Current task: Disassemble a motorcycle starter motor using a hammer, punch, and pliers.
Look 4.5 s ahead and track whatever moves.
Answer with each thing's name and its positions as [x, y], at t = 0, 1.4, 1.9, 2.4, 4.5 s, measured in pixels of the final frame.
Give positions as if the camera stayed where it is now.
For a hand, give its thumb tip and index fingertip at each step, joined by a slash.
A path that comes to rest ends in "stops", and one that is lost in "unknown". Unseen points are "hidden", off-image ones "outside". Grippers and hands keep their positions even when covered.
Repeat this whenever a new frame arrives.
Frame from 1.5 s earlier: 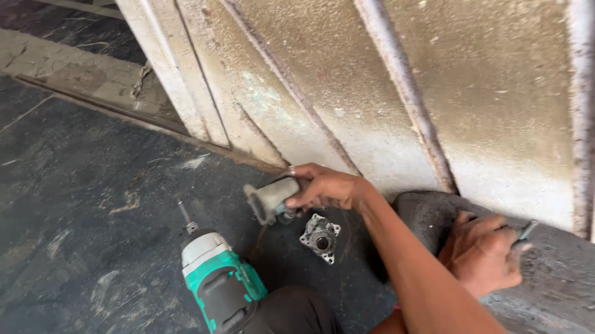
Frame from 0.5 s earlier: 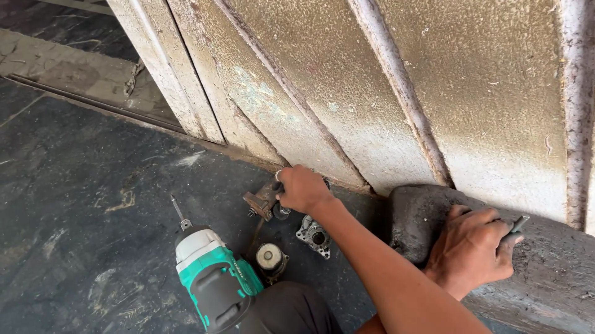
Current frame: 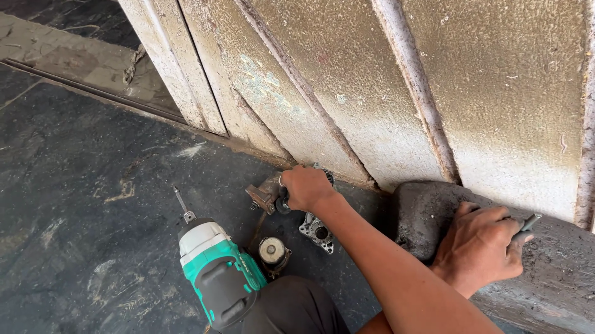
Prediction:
small flat-tipped steel punch: [529, 224] [499, 224] [479, 231] [484, 222] [487, 222]
dark motor armature with shaft: hidden [488, 250] [475, 247] hidden hidden
left hand: [513, 248]/[508, 247] [501, 236]/[495, 229] [492, 240]/[477, 228] [494, 240]/[479, 224] [496, 235]/[487, 228]

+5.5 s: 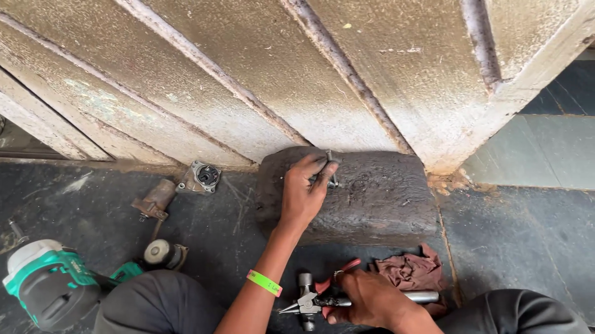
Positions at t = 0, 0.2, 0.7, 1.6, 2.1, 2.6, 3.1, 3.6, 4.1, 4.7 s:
small flat-tipped steel punch: [329, 157] [331, 158] [333, 165] [332, 164] [332, 163] [333, 159] [337, 157] [338, 159] [342, 158] [344, 156]
steel-handled ball-peen hammer: [349, 302] [351, 302] [353, 302] [409, 290] [403, 289] [417, 265] [412, 250] [411, 279] [418, 271] [395, 119]
red-handled circlip pliers: [318, 302] [318, 303] [322, 305] [367, 291] [361, 286] [368, 292] [369, 274] [307, 301] [315, 308] [315, 308]
right hand: [330, 320]/[333, 286] [330, 321]/[335, 288] [349, 326]/[342, 291] [416, 294]/[414, 282] [380, 293]/[379, 282] [385, 290]/[380, 274] [384, 306]/[387, 282] [353, 302]/[353, 280] [395, 292]/[392, 261] [375, 123]/[398, 128]

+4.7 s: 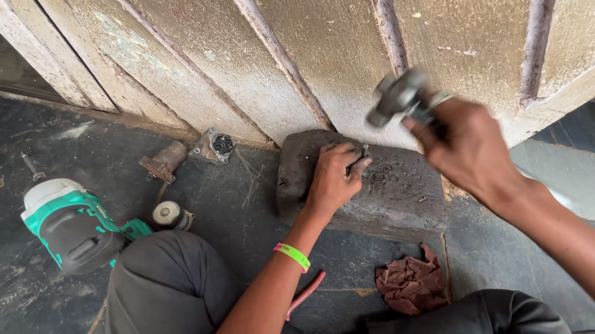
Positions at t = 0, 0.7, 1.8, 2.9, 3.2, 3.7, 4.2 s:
small flat-tipped steel punch: [364, 151] [363, 152] [365, 158] [363, 143] [363, 141] [357, 135] [344, 139]
steel-handled ball-peen hammer: [437, 121] [436, 121] [436, 134] [400, 296] stops
small metal bushing ring: hidden hidden hidden [375, 178] [375, 178] [402, 175] [411, 169]
left hand: [367, 161]/[364, 159] [365, 162]/[363, 162] [366, 164]/[369, 164] [374, 141]/[360, 154] [371, 140]/[360, 148] [365, 138]/[357, 140] [347, 178]/[333, 161]
right hand: [412, 122]/[430, 132] [397, 115]/[406, 114] [411, 128]/[412, 130] [388, 209]/[403, 212] [375, 184]/[385, 176] [407, 183]/[399, 174] [416, 173]/[405, 168]

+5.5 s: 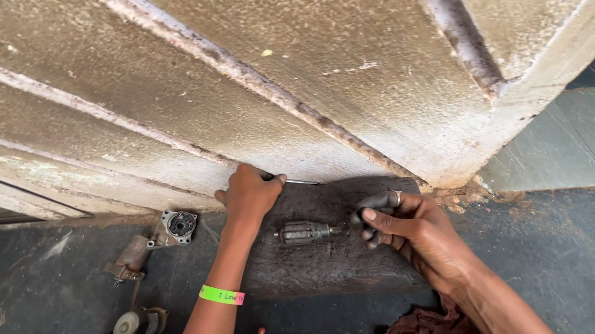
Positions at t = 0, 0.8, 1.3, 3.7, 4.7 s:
small flat-tipped steel punch: [294, 181] [267, 226] hidden hidden [258, 222]
red-handled circlip pliers: [261, 330] [261, 330] [261, 330] [309, 289] [387, 245]
dark motor armature with shaft: [307, 233] [307, 233] [315, 231] [275, 231] [310, 255]
left hand: [283, 180]/[270, 185] [249, 241]/[241, 237] [311, 250]/[311, 228] [261, 211]/[299, 201] [326, 267]/[324, 241]
right hand: [369, 214]/[364, 213] [368, 217]/[365, 215] [372, 216]/[362, 206] [444, 257]/[420, 291] [450, 147]/[449, 123]

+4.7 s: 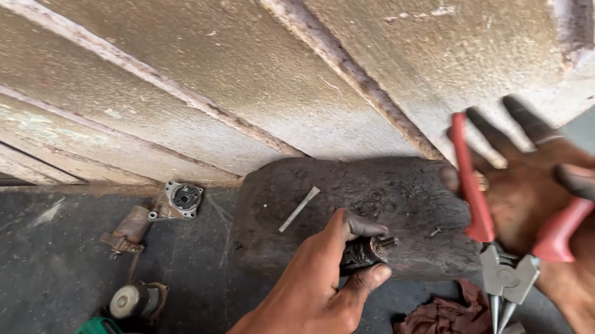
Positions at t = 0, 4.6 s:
dark motor armature with shaft: [363, 253] [403, 305]
left hand: [387, 270]/[378, 238] [445, 326]/[437, 291]

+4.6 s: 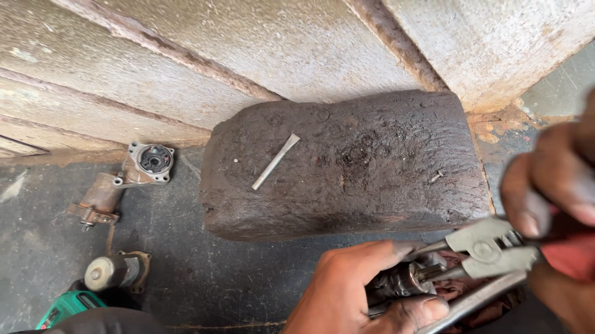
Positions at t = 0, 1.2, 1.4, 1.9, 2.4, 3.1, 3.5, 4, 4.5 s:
red-handled circlip pliers: hidden [507, 249] [498, 252] [505, 259] [501, 250] [505, 249] [498, 259] [510, 251] [521, 265]
dark motor armature with shaft: [395, 283] [391, 290] [387, 286] [393, 290] [386, 285] [384, 283] [385, 289] [379, 272] [388, 287]
left hand: [446, 307]/[436, 262] [428, 314]/[422, 273] [423, 310]/[412, 269] [431, 316]/[427, 286] [423, 310]/[421, 280] [423, 306]/[419, 284] [421, 314]/[419, 289] [421, 305]/[427, 251] [429, 321]/[433, 270]

